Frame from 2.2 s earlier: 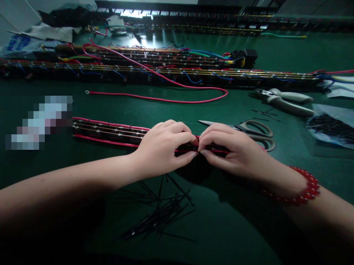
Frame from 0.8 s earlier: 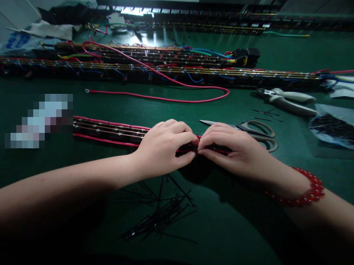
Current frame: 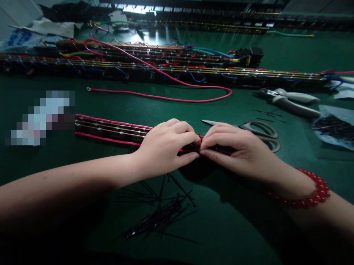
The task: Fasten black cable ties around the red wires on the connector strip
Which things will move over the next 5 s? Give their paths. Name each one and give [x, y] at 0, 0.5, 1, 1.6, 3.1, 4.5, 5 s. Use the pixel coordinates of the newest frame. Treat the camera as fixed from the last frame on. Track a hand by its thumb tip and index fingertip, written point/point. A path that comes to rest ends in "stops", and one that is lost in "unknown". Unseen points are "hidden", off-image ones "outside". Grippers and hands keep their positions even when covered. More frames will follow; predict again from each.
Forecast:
black cable tie: [199, 150] [200, 150] [202, 149] [200, 146] [199, 150] [193, 144] [191, 139]
left hand: [195, 150]/[196, 145] [192, 148]/[196, 145] [191, 148]/[196, 145] [189, 147]/[194, 145] [190, 146]/[193, 145] [187, 139]/[192, 135] [185, 137]/[192, 129]
right hand: [202, 152]/[200, 154] [202, 153]/[202, 154] [203, 156]/[204, 158] [210, 152]/[213, 155] [205, 159]/[206, 167] [201, 154]/[210, 167] [216, 139]/[213, 145]

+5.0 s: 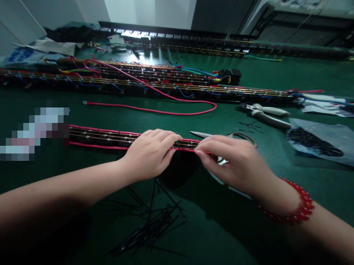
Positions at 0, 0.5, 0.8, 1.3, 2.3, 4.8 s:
black connector strip with red wires: [154, 142] [154, 142] [153, 140] [145, 134] [140, 126] [146, 128]
gray-handled scissors: [228, 140] [232, 141] [229, 142] [246, 131] [234, 151] [215, 157]
left hand: [174, 148]/[181, 140] [173, 148]/[179, 139] [173, 145]/[175, 137] [169, 136]/[165, 133] [163, 125]/[157, 127] [161, 131]/[169, 124]
right hand: [200, 150]/[198, 155] [236, 148]/[242, 146] [229, 151]/[240, 152] [235, 153]/[239, 151] [233, 162]/[237, 161] [217, 162]/[218, 165]

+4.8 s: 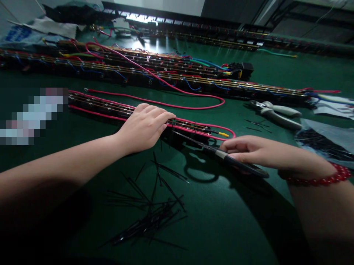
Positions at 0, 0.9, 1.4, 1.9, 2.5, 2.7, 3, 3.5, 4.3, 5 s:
left hand: [166, 124]/[174, 118] [170, 136]/[174, 117] [169, 134]/[174, 117] [169, 134]/[173, 117] [170, 135]/[173, 117] stops
right hand: [223, 160]/[223, 163] [216, 164]/[218, 162] [215, 163]/[222, 164] [215, 164]/[220, 165] [215, 166]/[221, 164] [211, 170]/[223, 165] [210, 171]/[220, 167] [206, 166]/[218, 163] [203, 165]/[218, 167] [205, 170]/[220, 168]

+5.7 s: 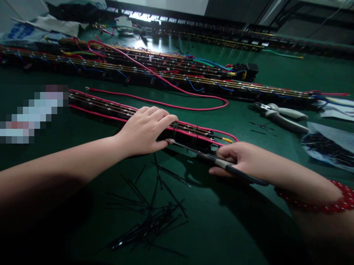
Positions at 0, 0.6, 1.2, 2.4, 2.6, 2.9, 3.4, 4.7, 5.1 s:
black connector strip with red wires: [152, 122] [153, 121] [153, 121] [157, 119] [157, 119] [158, 119] [167, 125] [171, 132] [172, 132]
gray-handled scissors: [220, 162] [229, 138] [236, 122] [230, 125] stops
left hand: [171, 138]/[176, 120] [165, 134]/[175, 117] [157, 129]/[175, 117] [161, 128]/[170, 112] [161, 127]/[170, 112] [161, 127]/[170, 112] [168, 136]/[180, 121] [175, 136]/[172, 122] [173, 135]/[174, 124]

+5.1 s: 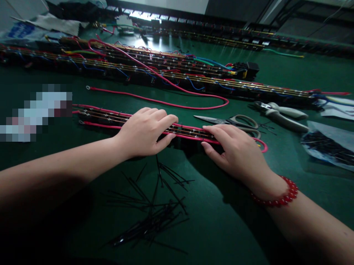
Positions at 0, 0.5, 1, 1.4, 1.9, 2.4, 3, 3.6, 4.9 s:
left hand: [173, 133]/[174, 122] [173, 133]/[175, 123] [176, 135]/[177, 126] [177, 140]/[179, 130] [174, 168]/[175, 165] [172, 161]/[178, 164] [176, 168]/[178, 172] [175, 169]/[178, 168] [178, 162]/[178, 164]

